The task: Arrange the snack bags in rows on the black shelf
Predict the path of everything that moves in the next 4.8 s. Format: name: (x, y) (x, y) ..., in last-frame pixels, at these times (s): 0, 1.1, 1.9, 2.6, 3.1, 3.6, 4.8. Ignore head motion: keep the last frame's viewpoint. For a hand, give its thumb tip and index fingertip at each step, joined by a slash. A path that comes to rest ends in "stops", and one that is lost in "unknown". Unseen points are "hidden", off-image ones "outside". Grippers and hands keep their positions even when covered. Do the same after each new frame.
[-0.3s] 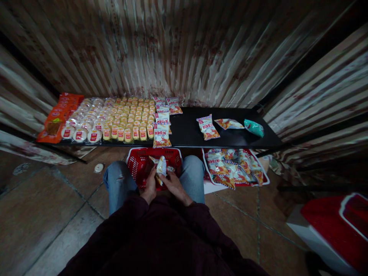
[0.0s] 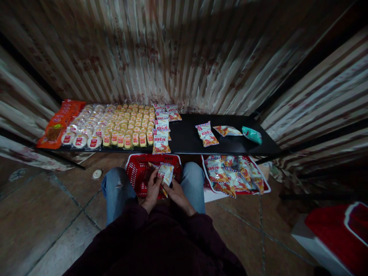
white snack bag with striped edges: (165, 176) (179, 160) (183, 140) (184, 133) (183, 125) (180, 119) (178, 118)
left hand: (162, 177)/(159, 171) (177, 159)/(172, 155) (179, 141)/(177, 138) (182, 139)/(177, 132) (182, 134)/(180, 128) (181, 126)/(180, 123) (182, 127)/(179, 119)
right hand: (163, 182)/(163, 178) (184, 162)/(182, 157) (187, 143)/(188, 140) (188, 133)/(190, 132) (187, 125)/(188, 124) (184, 119)/(184, 118) (179, 118)/(183, 116)

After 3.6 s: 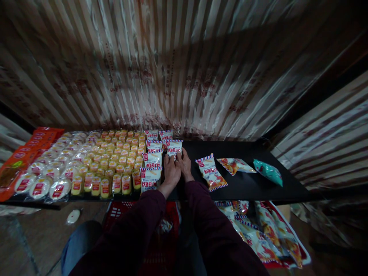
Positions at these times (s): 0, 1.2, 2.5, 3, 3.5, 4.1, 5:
left hand: (175, 162)/(174, 156) (176, 164)/(173, 152) (159, 192)/(156, 177) (162, 191)/(159, 175) (170, 170)/(168, 157) (165, 169)/(161, 156) (158, 167)/(156, 154)
right hand: (179, 152)/(180, 148) (173, 150)/(177, 145) (156, 153)/(157, 147) (174, 152)/(176, 145) (177, 143)/(180, 141) (168, 146)/(166, 143) (155, 146)/(156, 144)

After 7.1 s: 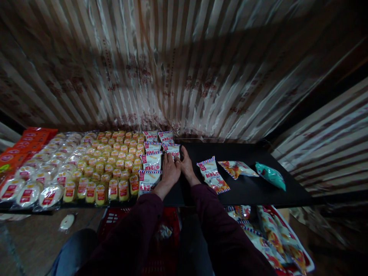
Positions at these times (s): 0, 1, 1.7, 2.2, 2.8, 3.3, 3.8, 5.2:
white snack bag with striped edges: hidden hidden hidden (140, 221) (140, 221) (138, 222) (139, 226) (142, 244)
left hand: (177, 163)/(169, 154) (173, 160)/(164, 149) (180, 195)/(183, 180) (152, 247)/(156, 241) (141, 237)/(142, 236) unknown
right hand: (176, 156)/(181, 146) (174, 147)/(179, 143) (184, 176)/(181, 171) (151, 233)/(148, 228) unknown

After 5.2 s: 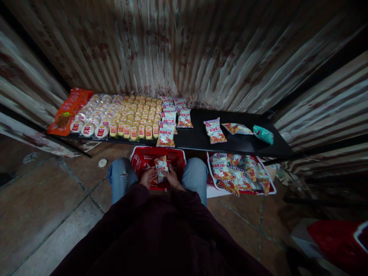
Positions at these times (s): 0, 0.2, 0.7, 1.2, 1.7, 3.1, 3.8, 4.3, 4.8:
right hand: (162, 171)/(164, 168) (163, 170)/(164, 168) (162, 172)/(163, 168) (166, 164)/(168, 163) (171, 163)/(173, 160) (163, 172)/(164, 167) (163, 173)/(163, 167) (162, 173)/(164, 164) (159, 174)/(160, 164)

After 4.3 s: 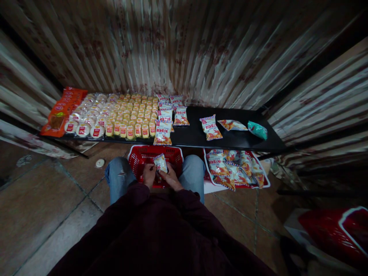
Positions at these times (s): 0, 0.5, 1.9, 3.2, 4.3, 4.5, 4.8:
white snack bag with striped edges: (161, 165) (155, 164) (157, 168) (164, 166) (179, 146) (182, 141) (186, 131)
left hand: (157, 165)/(156, 164) (158, 164)/(157, 162) (153, 165)/(156, 164) (158, 164)/(157, 161) (178, 144)/(175, 143) (180, 139)/(177, 138) (185, 137)/(179, 129)
right hand: (159, 171)/(161, 162) (157, 172)/(158, 162) (163, 171)/(161, 164) (164, 167)/(163, 161) (183, 146)/(184, 139) (186, 140)/(187, 135) (190, 131)/(190, 128)

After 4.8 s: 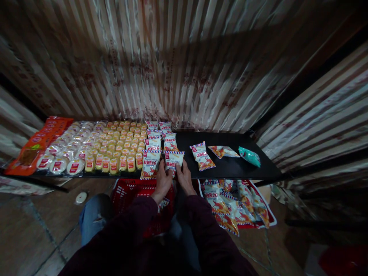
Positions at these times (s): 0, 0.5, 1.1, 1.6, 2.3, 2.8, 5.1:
white snack bag with striped edges: (174, 163) (174, 154) (173, 154) (172, 156) stops
left hand: (173, 169)/(166, 160) (175, 163)/(170, 153) (173, 162)/(168, 150) (171, 160)/(166, 149) (172, 161)/(167, 150) (172, 160)/(168, 148) (151, 211)/(153, 204)
right hand: (177, 163)/(179, 157) (177, 154)/(178, 149) (175, 152)/(178, 149) (173, 145)/(178, 141) (171, 145)/(174, 140) (175, 144)/(178, 140) (150, 195)/(150, 194)

